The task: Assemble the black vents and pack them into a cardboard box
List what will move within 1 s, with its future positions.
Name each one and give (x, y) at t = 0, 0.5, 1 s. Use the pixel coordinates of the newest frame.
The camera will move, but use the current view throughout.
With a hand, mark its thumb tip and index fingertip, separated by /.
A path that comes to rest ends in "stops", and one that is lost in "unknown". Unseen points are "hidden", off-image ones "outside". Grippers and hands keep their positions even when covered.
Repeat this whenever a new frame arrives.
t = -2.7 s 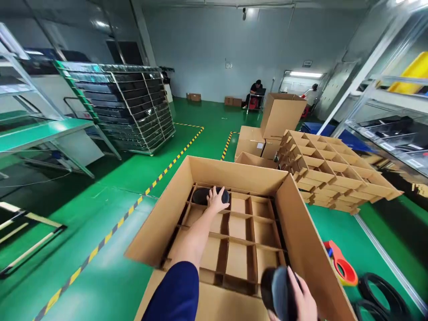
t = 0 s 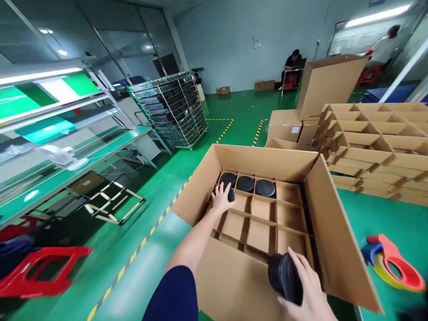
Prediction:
round black vent: (286, 277) (284, 186) (286, 189)
left hand: (235, 205)/(231, 186) (227, 197)/(227, 186) (229, 194)/(227, 186)
right hand: (287, 295)/(293, 255) (276, 191)/(288, 178) (279, 191)/(287, 183)

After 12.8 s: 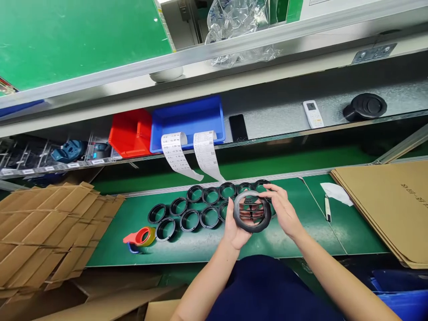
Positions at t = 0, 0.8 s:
black louvered vent disc: (252, 211) (254, 225)
black vent ring housing: (252, 212) (254, 227)
left hand: (232, 198)/(249, 193) (244, 210)/(257, 211)
right hand: (273, 199)/(259, 198) (256, 248)/(248, 216)

